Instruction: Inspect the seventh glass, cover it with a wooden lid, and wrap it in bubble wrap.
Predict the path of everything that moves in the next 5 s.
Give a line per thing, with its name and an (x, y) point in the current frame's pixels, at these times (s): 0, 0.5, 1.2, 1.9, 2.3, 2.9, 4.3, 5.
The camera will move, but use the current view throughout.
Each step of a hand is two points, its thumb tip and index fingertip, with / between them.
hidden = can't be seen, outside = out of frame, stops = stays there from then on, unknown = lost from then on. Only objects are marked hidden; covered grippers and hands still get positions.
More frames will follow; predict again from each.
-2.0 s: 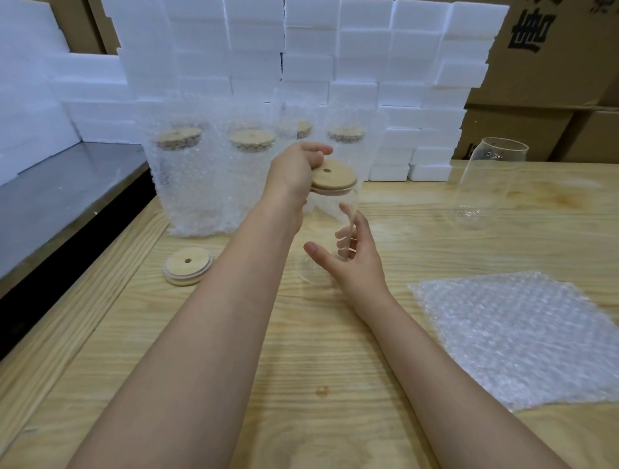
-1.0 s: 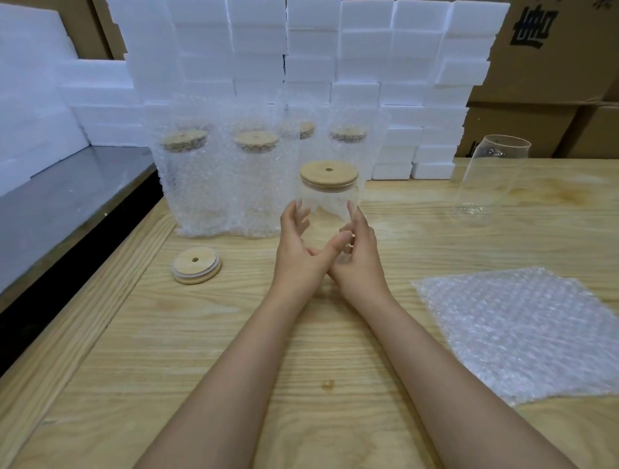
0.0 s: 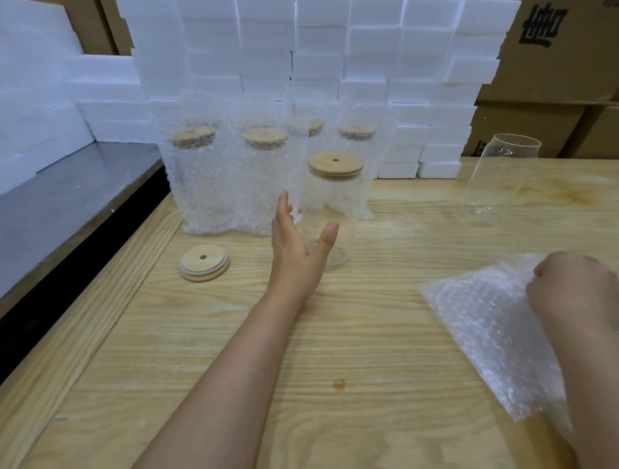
clear drinking glass: (332, 215) (332, 215) (332, 215) (332, 215) (332, 215) (332, 215) (433, 136) (411, 173)
round wooden lid: (336, 162) (336, 162) (336, 162) (336, 162) (336, 162) (336, 162) (499, 72) (441, 108)
bubble wrap pouch: (513, 329) (418, 255) (405, 259) (398, 269) (399, 263) (399, 264) (402, 258) (381, 243)
bubble wrap pouch: hidden (492, 291) (471, 310) (542, 285) stops
left hand: (338, 220)/(285, 192) (333, 228)/(336, 231) (345, 235)/(335, 227) (355, 244)/(356, 234) (339, 249)/(358, 246) (349, 243)/(346, 239) (353, 242)/(351, 243) (373, 248)/(337, 228)
right hand: (547, 290)/(545, 283) (388, 249)/(384, 256) (491, 234)/(490, 245) (386, 250)/(366, 227) (391, 236)/(397, 232) (432, 249)/(422, 257) (483, 73)/(480, 76) (413, 117)/(434, 95)

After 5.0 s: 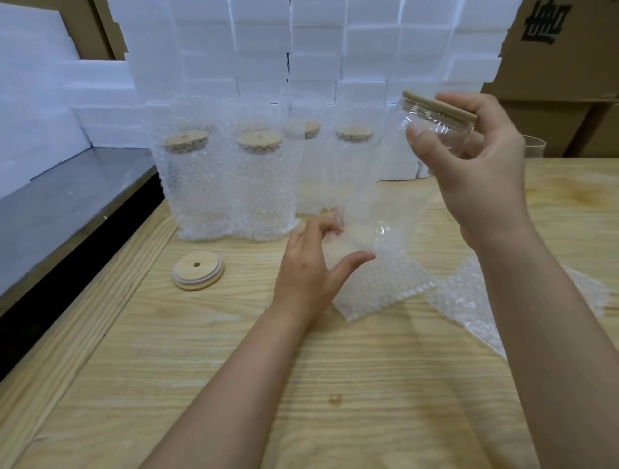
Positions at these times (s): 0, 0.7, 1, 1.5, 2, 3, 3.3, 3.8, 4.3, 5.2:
clear drinking glass: (406, 179) (354, 199) (375, 203) (359, 218) (361, 218) (347, 220) (351, 223) (354, 208) (328, 225) (325, 200)
round wooden lid: (439, 108) (379, 135) (407, 137) (363, 152) (373, 152) (349, 159) (358, 165) (361, 146) (330, 166) (330, 153)
bubble wrap pouch: (377, 251) (332, 238) (354, 233) (356, 228) (363, 218) (348, 207) (351, 209) (353, 193) (332, 202) (331, 181)
left hand: (371, 255)/(334, 234) (336, 182)/(318, 192) (375, 255)/(322, 168) (362, 215)/(343, 192) (365, 276)/(347, 224) (345, 228)/(333, 211) (344, 226)/(330, 208) (336, 220)/(325, 201) (340, 240)/(322, 216) (296, 218)/(294, 218)
right hand: (409, 118)/(432, 95) (351, 154)/(375, 126) (374, 147)/(401, 127) (340, 174)/(355, 145) (347, 175)/(358, 146) (355, 215)/(361, 193) (350, 222)/(349, 204) (362, 186)/(384, 180) (341, 229)/(362, 194) (302, 219)/(355, 184)

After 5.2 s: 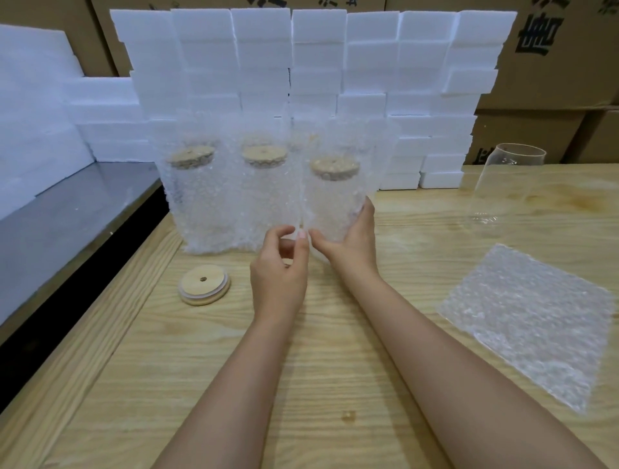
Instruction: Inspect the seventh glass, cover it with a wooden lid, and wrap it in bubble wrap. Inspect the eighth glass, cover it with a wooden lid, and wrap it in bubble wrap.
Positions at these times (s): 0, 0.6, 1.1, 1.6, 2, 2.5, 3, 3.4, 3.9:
clear drinking glass: (332, 213) (317, 200) stops
round wooden lid: (335, 166) (315, 156) stops
bubble wrap pouch: (337, 193) (316, 187) stops
clear drinking glass: (504, 189) (504, 189) (504, 189) (506, 187) (448, 197) (367, 241) (360, 239) (356, 246) (357, 249)
left hand: (302, 231)/(300, 230) (297, 234)/(306, 258) (304, 236)/(311, 258) (308, 237)/(317, 256) (307, 238)/(315, 257) (328, 239)/(328, 226) (373, 276)/(332, 204) (379, 283)/(335, 215) (373, 284)/(337, 219)
right hand: (307, 231)/(359, 195) (293, 214)/(341, 188) (439, 169)/(514, 150) (478, 180)/(540, 173) (423, 186)/(469, 174) (332, 240)/(387, 207) (324, 273)/(378, 217) (347, 279)/(373, 219) (334, 269)/(369, 219)

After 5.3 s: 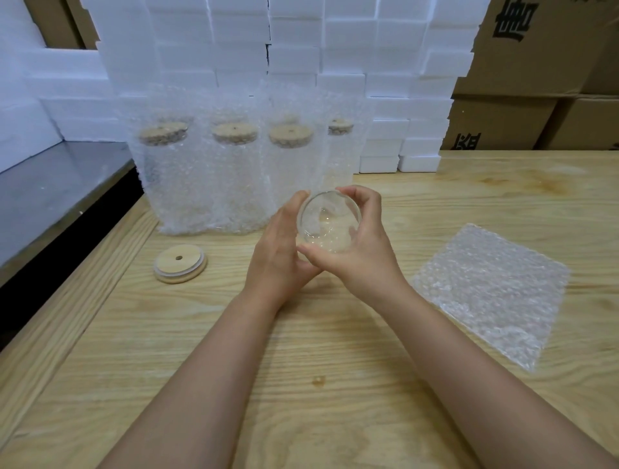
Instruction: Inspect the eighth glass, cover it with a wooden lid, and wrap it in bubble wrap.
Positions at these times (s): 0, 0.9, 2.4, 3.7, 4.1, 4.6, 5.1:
clear drinking glass: (328, 222) (335, 230) (359, 201) (367, 223) stops
left hand: (330, 256)/(303, 196) (349, 257)/(313, 196) (349, 234)/(310, 175) (365, 235)/(355, 190) (383, 225)/(361, 185) (349, 194)/(351, 192) (396, 251)/(356, 186)
right hand: (296, 246)/(336, 192) (342, 193)/(353, 201) (343, 227)/(371, 189) (392, 207)/(338, 214) (388, 200)/(335, 204) (387, 198)/(341, 201) (392, 198)/(330, 215)

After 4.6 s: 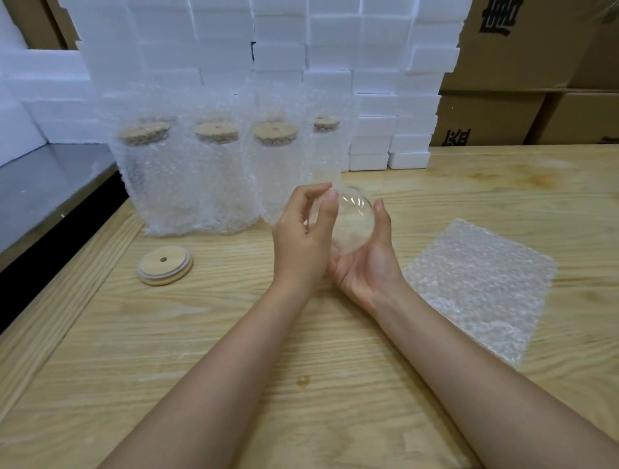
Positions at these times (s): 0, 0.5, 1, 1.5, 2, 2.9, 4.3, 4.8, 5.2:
clear drinking glass: (346, 219) (350, 217) (363, 207) (358, 207) (351, 207) (324, 232) (335, 195) (340, 199) (342, 200)
left hand: (331, 191)/(334, 189) (380, 248)/(339, 183) (373, 245)/(343, 166) (361, 246)/(332, 194) (348, 257)/(319, 191) (329, 246)/(299, 200) (351, 252)/(308, 184) (340, 230)/(311, 184) (352, 239)/(314, 182)
right hand: (371, 195)/(327, 199) (376, 194)/(316, 213) (397, 189)/(326, 209) (367, 195)/(378, 202) (326, 232)/(349, 199) (299, 265)/(338, 199) (327, 229)/(358, 176) (346, 208)/(353, 182) (339, 217)/(363, 188)

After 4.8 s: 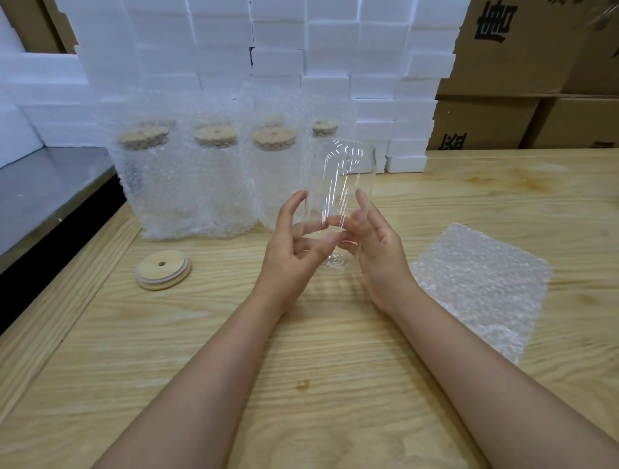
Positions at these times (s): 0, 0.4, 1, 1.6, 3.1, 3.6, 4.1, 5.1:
clear drinking glass: (339, 203) (341, 205) (344, 204) (352, 201) (358, 192) (339, 194) stops
left hand: (340, 235)/(310, 189) (351, 243)/(313, 187) (324, 222)/(317, 195) (353, 235)/(331, 192) (322, 213)/(313, 195) (340, 223)/(327, 209) (321, 217)/(307, 201) (337, 227)/(325, 204)
right hand: (345, 213)/(352, 187) (338, 221)/(361, 192) (371, 206)/(344, 194) (373, 192)/(376, 184) (348, 211)/(372, 192) (362, 211)/(349, 204) (336, 216)/(360, 191) (370, 209)/(323, 216)

